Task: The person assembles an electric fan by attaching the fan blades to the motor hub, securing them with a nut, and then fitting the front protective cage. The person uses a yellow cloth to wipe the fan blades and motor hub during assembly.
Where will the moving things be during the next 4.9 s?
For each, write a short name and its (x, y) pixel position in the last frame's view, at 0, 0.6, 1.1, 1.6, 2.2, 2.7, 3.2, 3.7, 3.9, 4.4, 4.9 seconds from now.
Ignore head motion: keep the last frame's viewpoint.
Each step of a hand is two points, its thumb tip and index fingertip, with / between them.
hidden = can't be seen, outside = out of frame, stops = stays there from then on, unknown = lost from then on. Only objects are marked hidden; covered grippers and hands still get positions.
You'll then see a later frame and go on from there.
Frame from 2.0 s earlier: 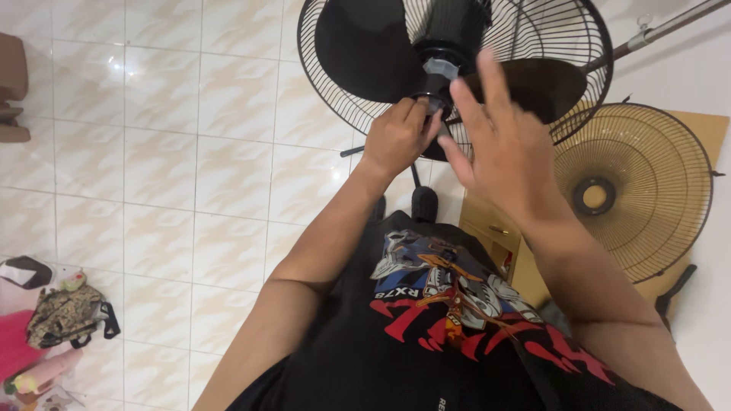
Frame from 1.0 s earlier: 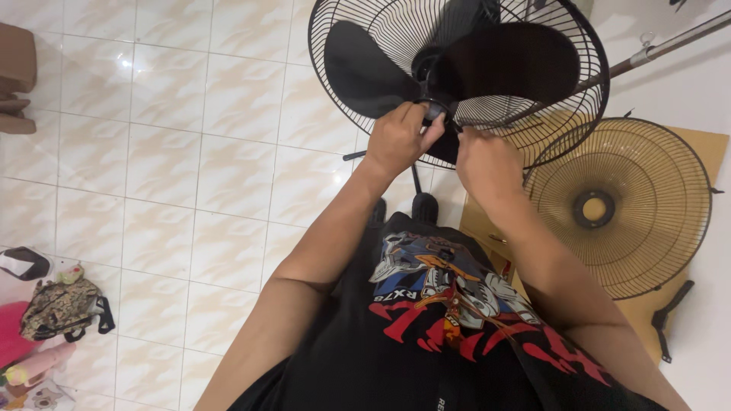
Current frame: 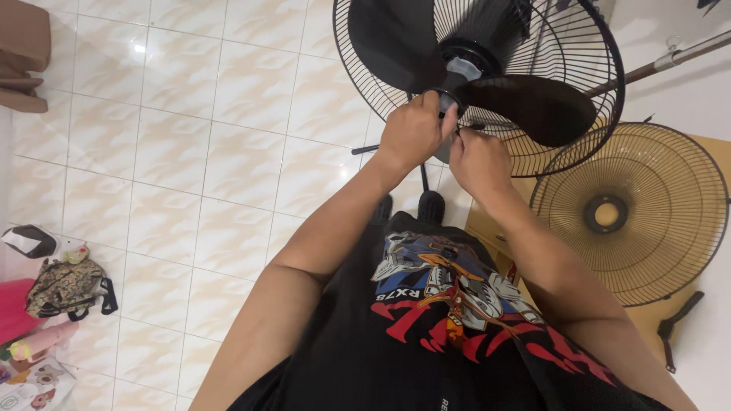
black three-blade fan propeller: (455, 89) (454, 86) (451, 95) (444, 97) (445, 94) (460, 86) (457, 89) (468, 95) (463, 90) (459, 93) (486, 85)
gray blade nut: (444, 105) (441, 99) (447, 105) (447, 105) (447, 105) (447, 105) (447, 105) (447, 105) (447, 105) (447, 105) (474, 99)
left hand: (453, 109)/(433, 109) (451, 102)/(433, 106) (400, 106)/(390, 115) (402, 114)/(398, 125) (428, 130)/(421, 122) (434, 101)/(429, 63) (449, 150)/(442, 110) (459, 143)/(481, 89) (448, 134)/(459, 78) (434, 149)/(433, 104) (457, 110)/(474, 77)
right hand: (456, 139)/(462, 144) (445, 137)/(446, 138) (455, 150)/(460, 139) (485, 136)/(519, 97) (438, 174)/(444, 157) (440, 150)/(466, 108) (463, 129)/(487, 84) (424, 172)/(439, 131) (430, 165)/(449, 123) (444, 152)/(481, 106) (484, 122)/(501, 99)

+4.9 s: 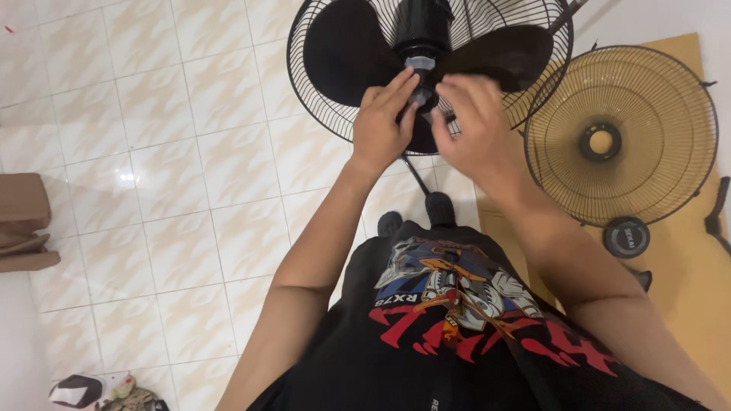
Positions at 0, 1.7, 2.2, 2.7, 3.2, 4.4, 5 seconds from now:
black standing fan with rear cage: (424, 29) (423, 41) (417, 36) (388, 47) (380, 38) (366, 89) (374, 85)
black three-blade fan propeller: (420, 82) (312, 78) stops
gray blade nut: (419, 97) (346, 49) (346, 49) (346, 49) (346, 49) hidden hidden
black power cord: hidden hidden (466, 12) (466, 12) (466, 12) (415, 149) (422, 156)
right hand: (436, 113)/(442, 89) (463, 137)/(474, 89) (427, 163)/(441, 109) (396, 154)/(408, 98) (405, 71)/outside (418, 111)/(425, 102) (456, 146)/(450, 144)

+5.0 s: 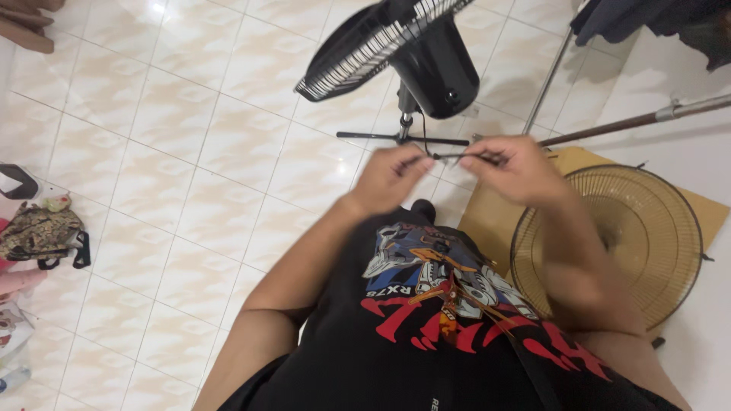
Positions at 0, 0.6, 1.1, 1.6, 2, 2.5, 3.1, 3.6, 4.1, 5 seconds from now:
black standing fan with rear cage: (432, 66) (435, 56) (441, 74) (464, 71) (463, 64) (447, 36) (462, 28) outside stops
black power cord: (445, 156) (402, 182) (393, 189) (429, 165) (428, 155) (439, 153) (423, 166) (420, 165) (418, 183) (435, 113)
left hand: (428, 162)/(422, 167) (405, 166)/(387, 185) (402, 164)/(386, 184) (449, 125)/(423, 91) (463, 104)/(450, 81) (471, 107)/(458, 86) (453, 124)/(437, 92) (447, 124)/(438, 120) (458, 115)/(459, 108) (336, 141)/(318, 145)
right hand: (472, 164)/(467, 159) (448, 91)/(464, 79) (456, 102)/(475, 98) (457, 120)/(514, 49) (464, 116)/(492, 39) (473, 94)/(479, 4) (470, 104)/(497, 19) (468, 129)/(542, 67) (452, 153)/(437, 156) (534, 85)/(528, 112)

